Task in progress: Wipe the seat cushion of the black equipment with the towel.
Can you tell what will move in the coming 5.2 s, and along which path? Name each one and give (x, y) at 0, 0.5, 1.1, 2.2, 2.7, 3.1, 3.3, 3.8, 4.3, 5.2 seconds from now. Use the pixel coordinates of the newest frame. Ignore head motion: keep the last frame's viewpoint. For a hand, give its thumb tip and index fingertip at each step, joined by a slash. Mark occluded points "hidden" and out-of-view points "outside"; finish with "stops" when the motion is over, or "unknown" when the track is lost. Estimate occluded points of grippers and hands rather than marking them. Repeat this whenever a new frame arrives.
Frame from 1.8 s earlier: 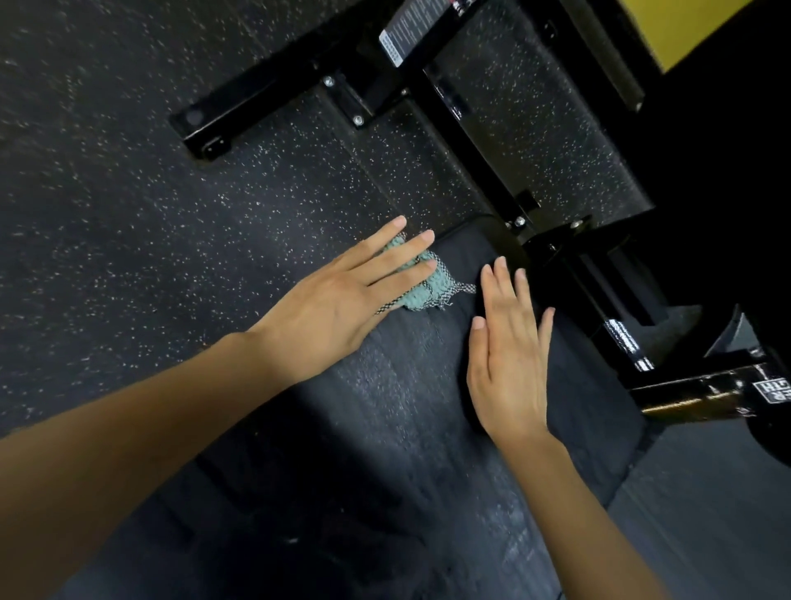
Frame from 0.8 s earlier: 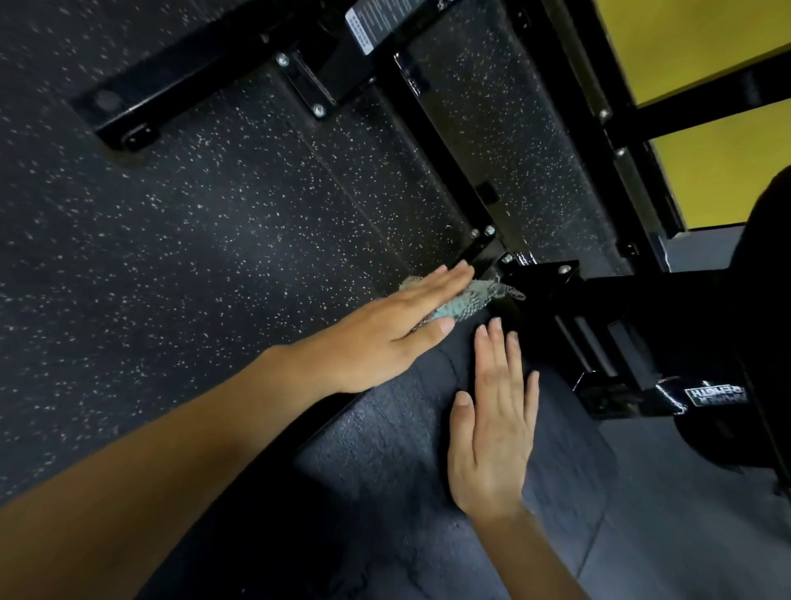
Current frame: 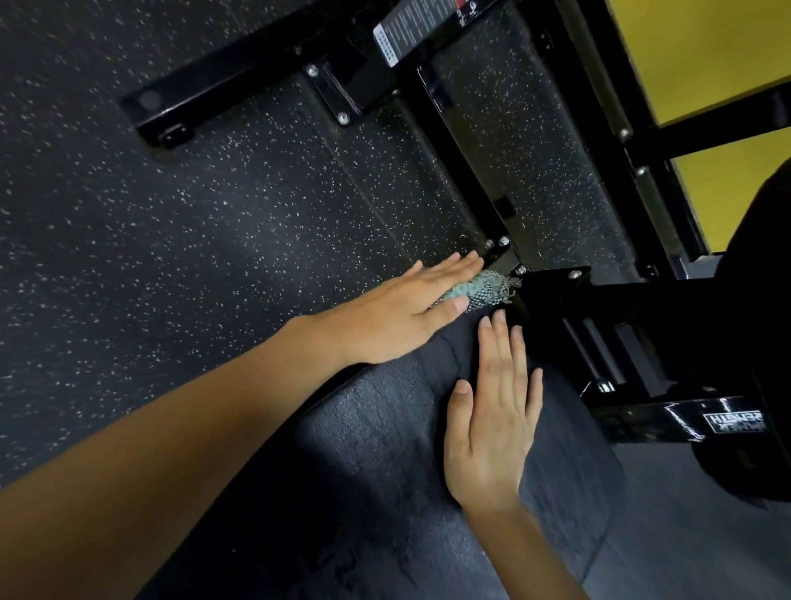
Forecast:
green mesh towel: (482, 291) (437, 318) (475, 298) (433, 326) (439, 310) (418, 322) (379, 348) (431, 320) (399, 345) (343, 385)
left hand: (458, 299)/(476, 256) (411, 336)/(438, 284) (447, 312)/(478, 267) (401, 343)/(436, 294) (415, 321)/(444, 279) (389, 339)/(423, 296) (350, 370)/(390, 322) (411, 326)/(441, 280) (377, 353)/(420, 315) (319, 399)/(360, 341)
right hand: (468, 375)/(488, 316) (468, 379)/(488, 317) (473, 371)/(491, 316) (449, 411)/(473, 356) (449, 411)/(472, 354) (448, 410)/(469, 353) (447, 410)/(470, 353) (447, 411)/(469, 353) (449, 412)/(470, 353) (330, 491)/(372, 421)

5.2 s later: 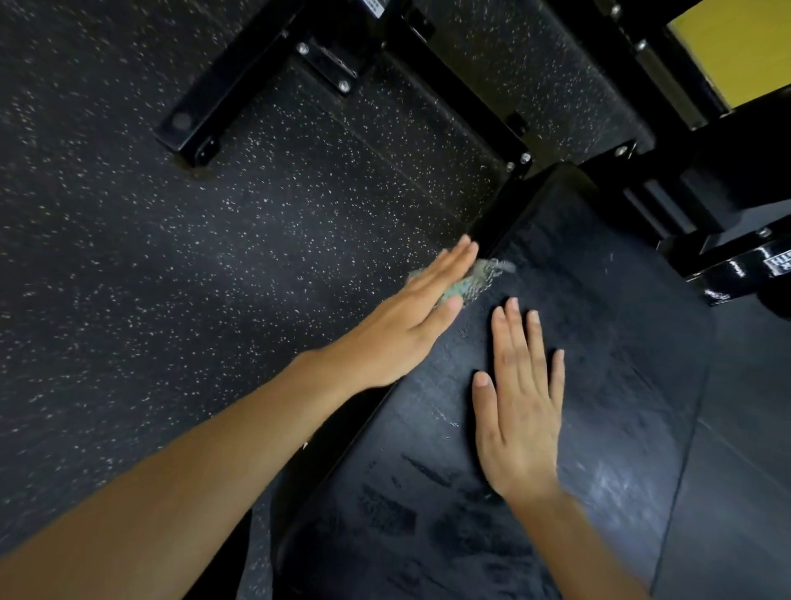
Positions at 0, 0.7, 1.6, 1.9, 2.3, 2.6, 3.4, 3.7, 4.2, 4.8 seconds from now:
green mesh towel: (471, 282) (442, 332) (458, 307) (398, 356) (442, 308) (449, 297) (413, 343) (399, 363) (334, 445) (389, 353)
left hand: (458, 296)/(471, 245) (435, 340)/(467, 297) (446, 313)/(465, 263) (397, 362)/(418, 311) (433, 310)/(451, 268) (437, 305)/(455, 264) (406, 349)/(427, 301) (389, 372)/(419, 325) (328, 460)/(355, 399) (386, 360)/(407, 312)
right hand: (486, 366)/(501, 306) (486, 363)/(498, 306) (486, 362)/(500, 305) (486, 364)/(500, 306) (487, 362)/(499, 305) (486, 362)/(500, 305) (481, 370)/(501, 309) (451, 408)/(474, 342) (420, 444)/(442, 372) (416, 441)/(438, 370)

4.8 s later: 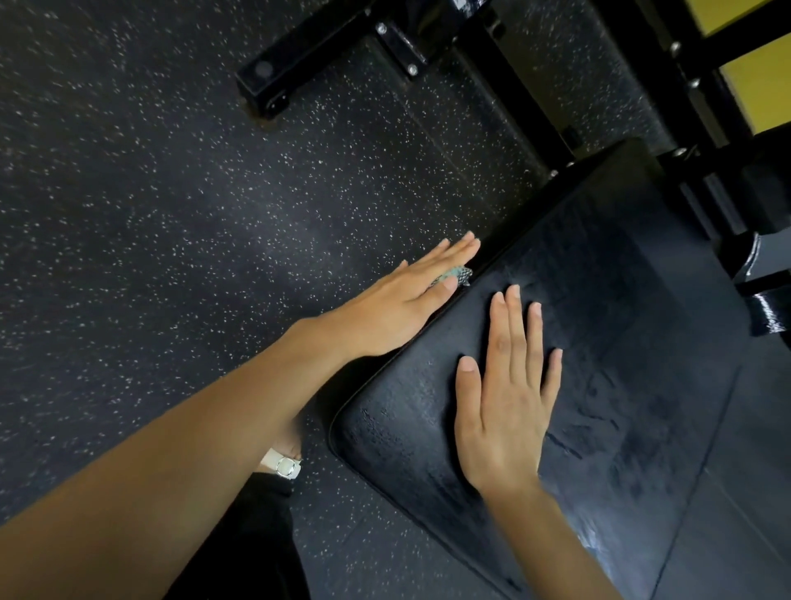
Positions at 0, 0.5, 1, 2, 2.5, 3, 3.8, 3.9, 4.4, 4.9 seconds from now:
green mesh towel: (452, 276) (427, 312) (444, 298) (436, 302) (447, 299) (379, 353) (404, 317) (400, 321) (335, 373) (320, 433)
left hand: (451, 278)/(475, 241) (420, 317)/(453, 280) (444, 296)/(475, 257) (433, 297)/(464, 263) (439, 296)/(470, 265) (374, 350)/(411, 316) (404, 312)/(432, 285) (395, 315)/(425, 288) (356, 373)/(377, 330) (322, 442)/(310, 384)
right hand: (473, 353)/(501, 293) (474, 349)/(501, 292) (475, 348)/(501, 291) (476, 349)/(503, 291) (480, 346)/(507, 289) (469, 358)/(497, 299) (458, 371)/(487, 302) (456, 374)/(482, 304) (460, 386)/(479, 306) (464, 392)/(479, 311)

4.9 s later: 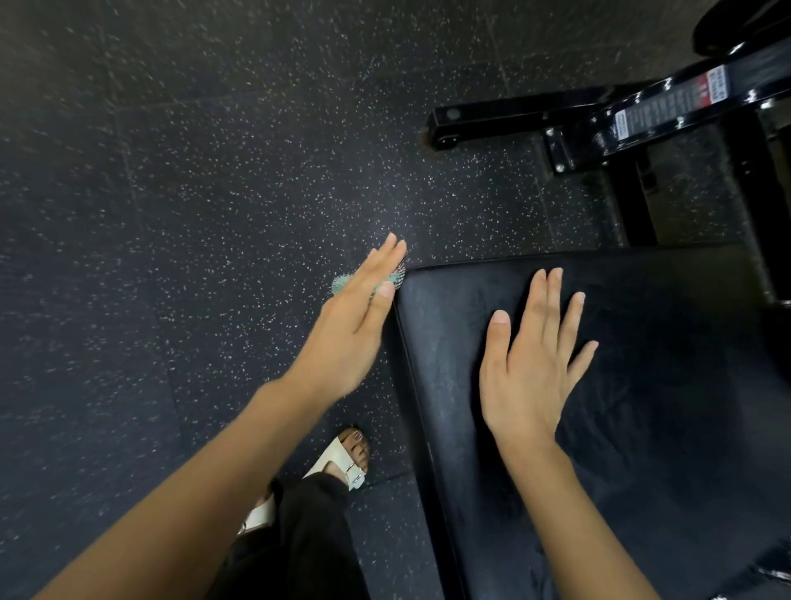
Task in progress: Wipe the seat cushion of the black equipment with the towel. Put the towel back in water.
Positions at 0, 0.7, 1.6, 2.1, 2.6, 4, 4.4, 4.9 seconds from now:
green mesh towel: (386, 280) (359, 407) hidden hidden hidden hidden hidden hidden
left hand: (386, 283)/(400, 243) (417, 404)/(412, 340) unknown
right hand: (509, 314)/(549, 270) (471, 429)/(497, 377) unknown

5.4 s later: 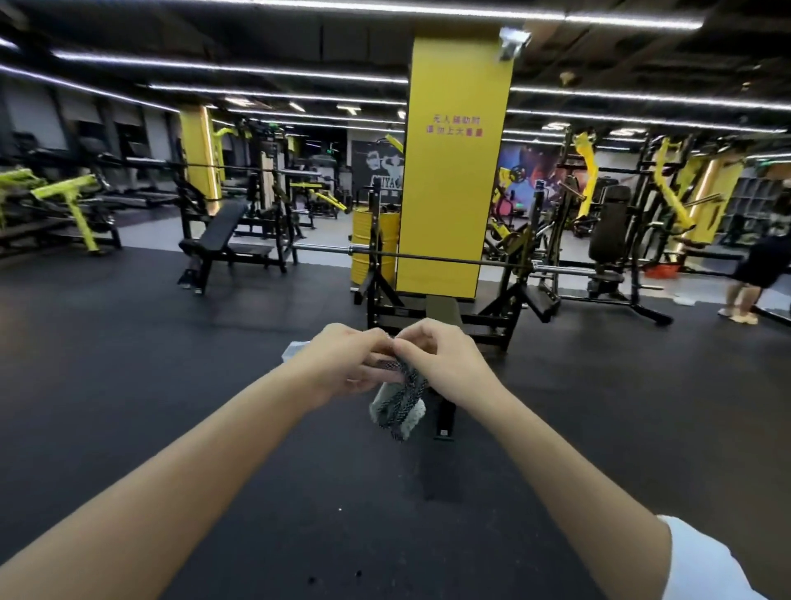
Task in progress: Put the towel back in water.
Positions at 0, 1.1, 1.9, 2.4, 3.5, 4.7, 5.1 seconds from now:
green mesh towel: (399, 398) (262, 260) (253, 226) (252, 220) (287, 243) (290, 331) (289, 352)
left hand: (384, 343)/(398, 355) (252, 255)/(252, 255) (247, 221)/(246, 223) (250, 216)/(249, 218) (285, 243)/(286, 242) (287, 328)/(288, 328) (286, 349)/(287, 349)
right hand: (388, 338)/(392, 343) (280, 253)/(276, 250) (265, 222)/(261, 220) (264, 220)/(262, 218) (296, 244)/(293, 240) (297, 329)/(296, 330) (296, 349)/(295, 350)

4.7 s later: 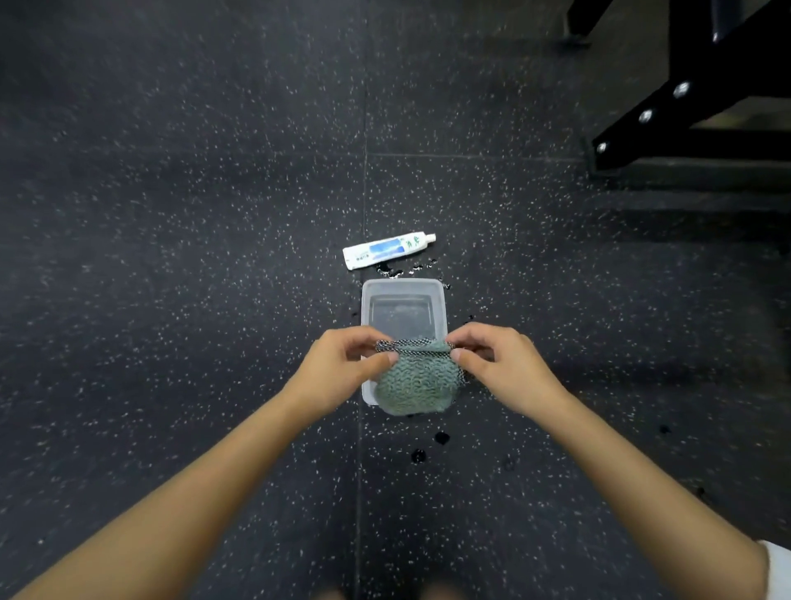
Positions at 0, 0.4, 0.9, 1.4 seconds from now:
green mesh towel: (417, 376) (408, 414) (404, 398) (408, 407)
left hand: (391, 356)/(396, 353) (388, 396)/(391, 396) (384, 381)/(384, 368) (383, 382)/(390, 384)
right hand: (452, 353)/(441, 347) (432, 392)/(425, 388) (424, 376)/(418, 368) (438, 381)/(429, 376)

